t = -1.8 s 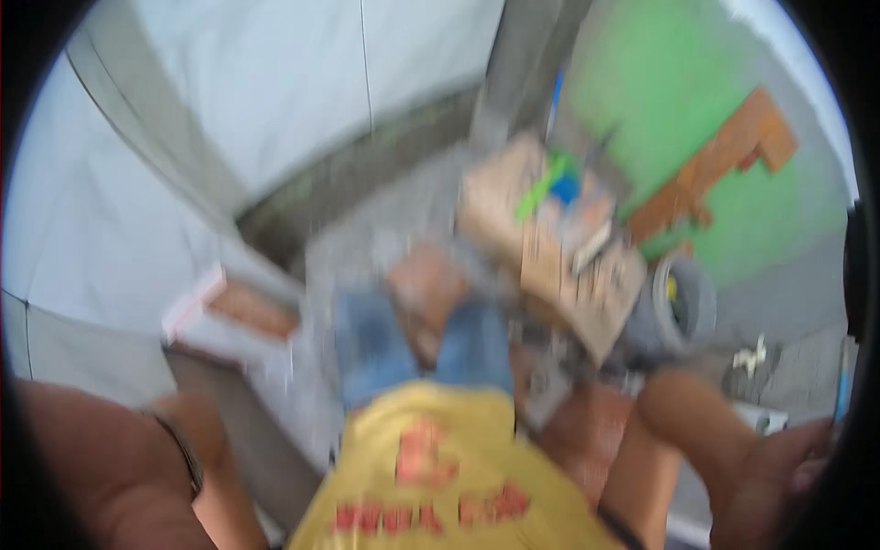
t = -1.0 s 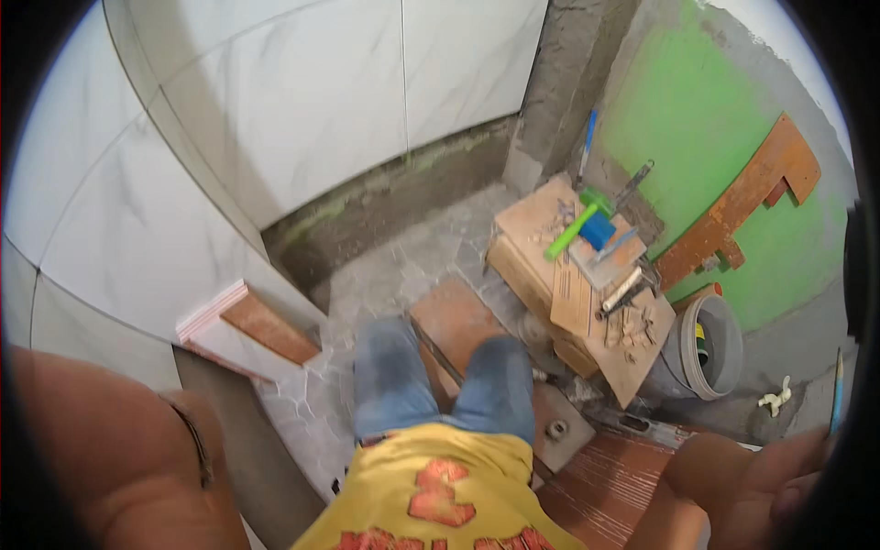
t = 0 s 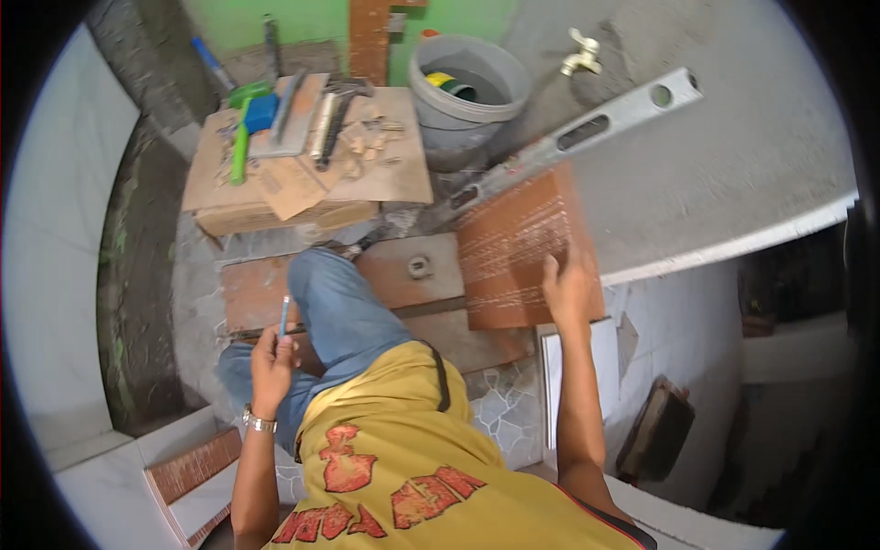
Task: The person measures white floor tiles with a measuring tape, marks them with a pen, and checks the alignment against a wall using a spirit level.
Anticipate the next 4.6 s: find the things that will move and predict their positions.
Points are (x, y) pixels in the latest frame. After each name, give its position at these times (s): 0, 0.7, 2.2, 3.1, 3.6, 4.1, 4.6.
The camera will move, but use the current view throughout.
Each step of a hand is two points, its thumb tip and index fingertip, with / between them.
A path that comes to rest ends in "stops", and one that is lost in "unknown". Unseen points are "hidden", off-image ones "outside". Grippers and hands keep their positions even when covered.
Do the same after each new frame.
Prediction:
blue pen: (285, 318) (267, 412) (254, 178) stops
measuring tape with green blade: (419, 265) (417, 273) (275, 169) stops
silver spirit level: (571, 142) (571, 142) (571, 142) (566, 148) (537, 87) (547, 107) (547, 107)
left hand: (289, 336)/(294, 330) (290, 426)/(280, 407) (233, 180)/(243, 164) (275, 345)/(279, 340) (272, 346)/(275, 339) stops
right hand: (552, 258)/(562, 240) (412, 286)/(417, 268) (545, 276)/(569, 251) (542, 166)/(555, 163) (503, 104)/(511, 109) (499, 158)/(517, 145) (523, 192)/(543, 169)

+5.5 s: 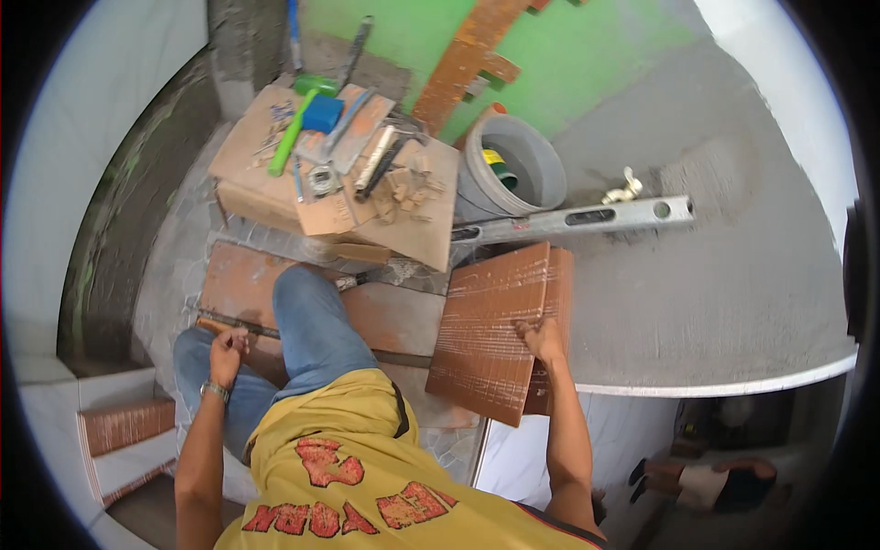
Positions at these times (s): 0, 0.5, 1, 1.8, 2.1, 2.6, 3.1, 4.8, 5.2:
white marbled tile with brown back: (491, 331) (514, 367) (402, 311) (193, 364) (187, 347) (215, 168) (247, 165) (246, 336) (237, 330)
left hand: (239, 335)/(244, 336) (261, 344)/(267, 334) (331, 371)/(376, 367) (152, 369)/(180, 331) (170, 336)/(177, 302) (48, 276)/(45, 236) (54, 258)/(62, 237) (195, 375)/(196, 369) (196, 381)/(199, 381)
right hand: (519, 325)/(524, 327) (561, 367)/(560, 365) (500, 437)/(522, 394) (295, 365)/(278, 316) (267, 259)/(279, 272) (228, 355)/(244, 406) (245, 355)/(251, 409) (311, 265)/(317, 266) (307, 270)/(304, 271)

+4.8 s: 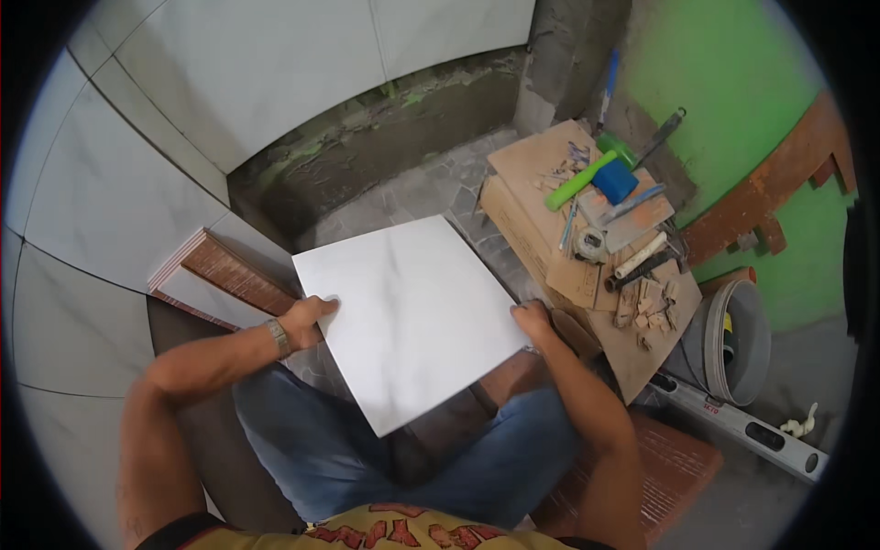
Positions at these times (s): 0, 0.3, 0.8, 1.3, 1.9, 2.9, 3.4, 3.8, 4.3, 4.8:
measuring tape with green blade: (591, 243) (591, 243) (591, 243) (591, 243) (591, 243) (591, 243) (591, 243) (591, 243) (591, 243) (549, 255)
white marbled tile with brown back: (410, 316) (406, 305) (407, 282) (417, 296) (418, 314) (421, 312) stops
left hand: (341, 304)/(345, 300) (335, 308)/(336, 310) (328, 278)/(338, 278) (341, 295)/(347, 297) (351, 325)/(354, 327) (355, 333)/(357, 334) (364, 344)/(365, 331) (386, 404)/(390, 404) (390, 408)/(394, 406) (407, 328)/(417, 307)
right hand: (513, 309)/(516, 313) (506, 310)/(502, 309) (509, 284)/(505, 280) (510, 294)/(510, 286) (512, 316)/(515, 305) (511, 322)/(518, 315) (501, 332)/(507, 324) (573, 208)/(583, 205) (608, 213)/(622, 205) (534, 274)/(563, 251)

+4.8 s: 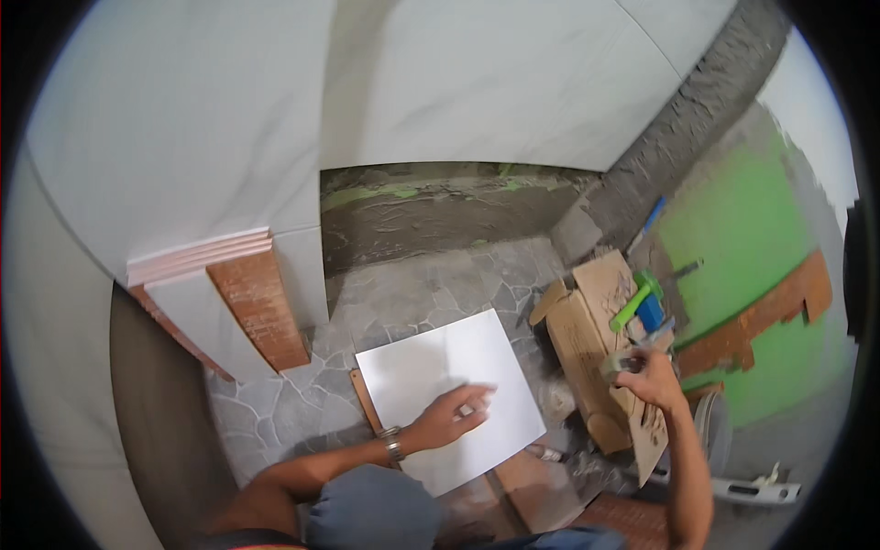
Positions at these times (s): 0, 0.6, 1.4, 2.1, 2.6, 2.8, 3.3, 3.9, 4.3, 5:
blue pen: hidden (509, 414) (478, 370) (463, 501) (461, 498) (460, 498) (456, 498) (453, 502) (445, 508) (447, 506)
measuring tape with green blade: (626, 364) (478, 434) (484, 53) (512, 101) stops
left hand: (482, 419)/(490, 398) (476, 433)/(489, 418) (491, 68)/(481, 54) (522, 100)/(516, 97) (513, 104)/(514, 105) (506, 107)/(508, 107) (513, 106)/(512, 107) (516, 107)/(514, 107) (518, 104)/(514, 102) (515, 112)/(509, 108)
right hand: (618, 379)/(631, 362) (494, 423)/(491, 422) (479, 385)/(477, 369) (455, 504)/(450, 508) (452, 505)/(451, 511) (453, 495)/(451, 514) (452, 507)/(450, 512) (451, 502)/(438, 509) (445, 507)/(425, 507) (443, 505)/(427, 514)

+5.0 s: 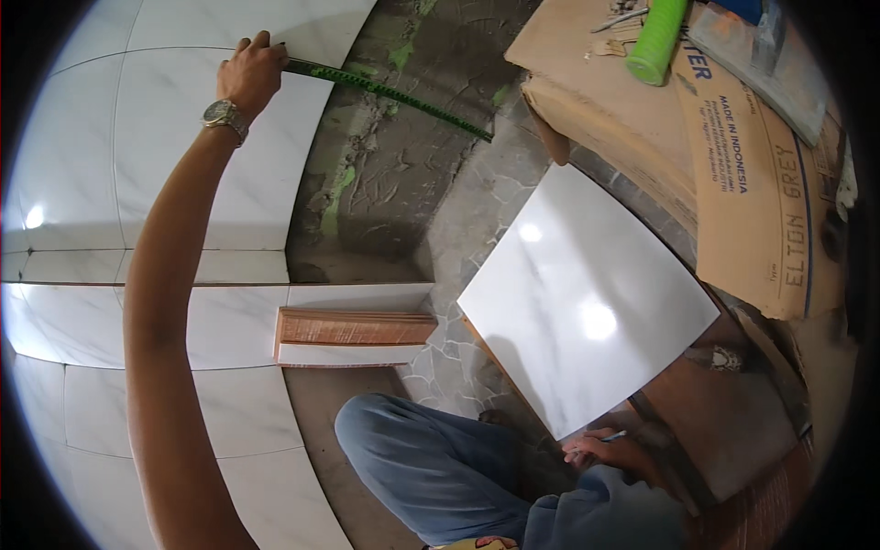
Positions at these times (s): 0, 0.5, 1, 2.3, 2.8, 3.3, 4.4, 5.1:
blue pen: (608, 437) (607, 437) (600, 435) (718, 379) (732, 318) (736, 317) (733, 275) (738, 276)
measuring tape with green blade: (276, 62) (275, 63) (272, 68) (529, 161) (545, 136) (546, 146) (570, 147) (577, 146)
left hand: (280, 59)/(278, 62) (278, 58)/(276, 58) (269, 61)/(271, 63) (525, 156)/(527, 154) (541, 137)/(542, 135) (540, 147)/(546, 146) (567, 150)/(573, 150) (569, 149)/(577, 147)
right hand: (579, 442)/(567, 452) (581, 442)/(568, 451) (574, 450)/(565, 456) (719, 410)/(726, 374) (733, 345)/(742, 333) (729, 324)/(737, 320) (723, 288)/(725, 292) (727, 292)/(726, 294)

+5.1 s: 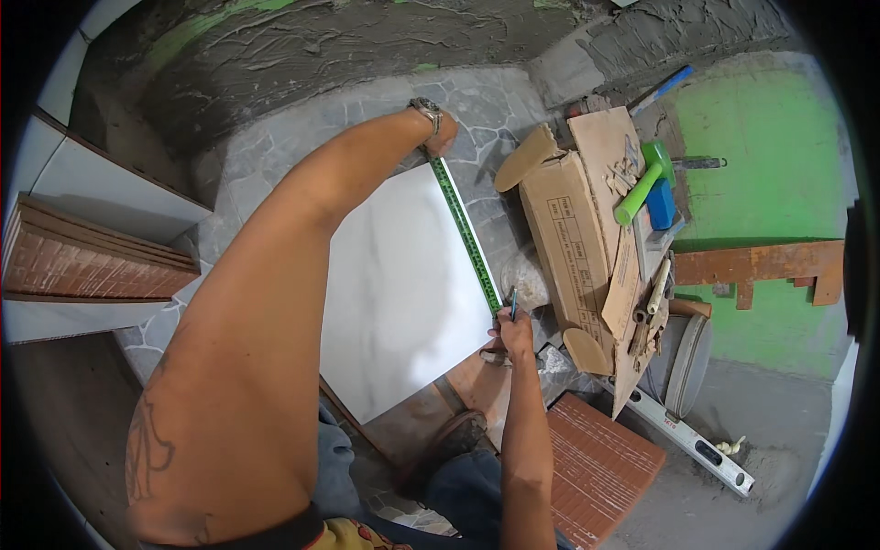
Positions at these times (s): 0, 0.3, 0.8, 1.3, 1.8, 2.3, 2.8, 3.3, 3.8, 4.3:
blue pen: (513, 304) (511, 303) (511, 305) (514, 308) (514, 310) (535, 336) (539, 349) (536, 338) (528, 329) (531, 332)
right hand: (500, 311)/(499, 312) (499, 311)/(499, 313) (501, 312)/(498, 315) (503, 312)/(500, 316) (502, 315)/(499, 317) (531, 320)/(516, 328) (525, 329)/(524, 328) (522, 326)/(521, 324) (511, 317)/(511, 317) (518, 318)/(517, 319)

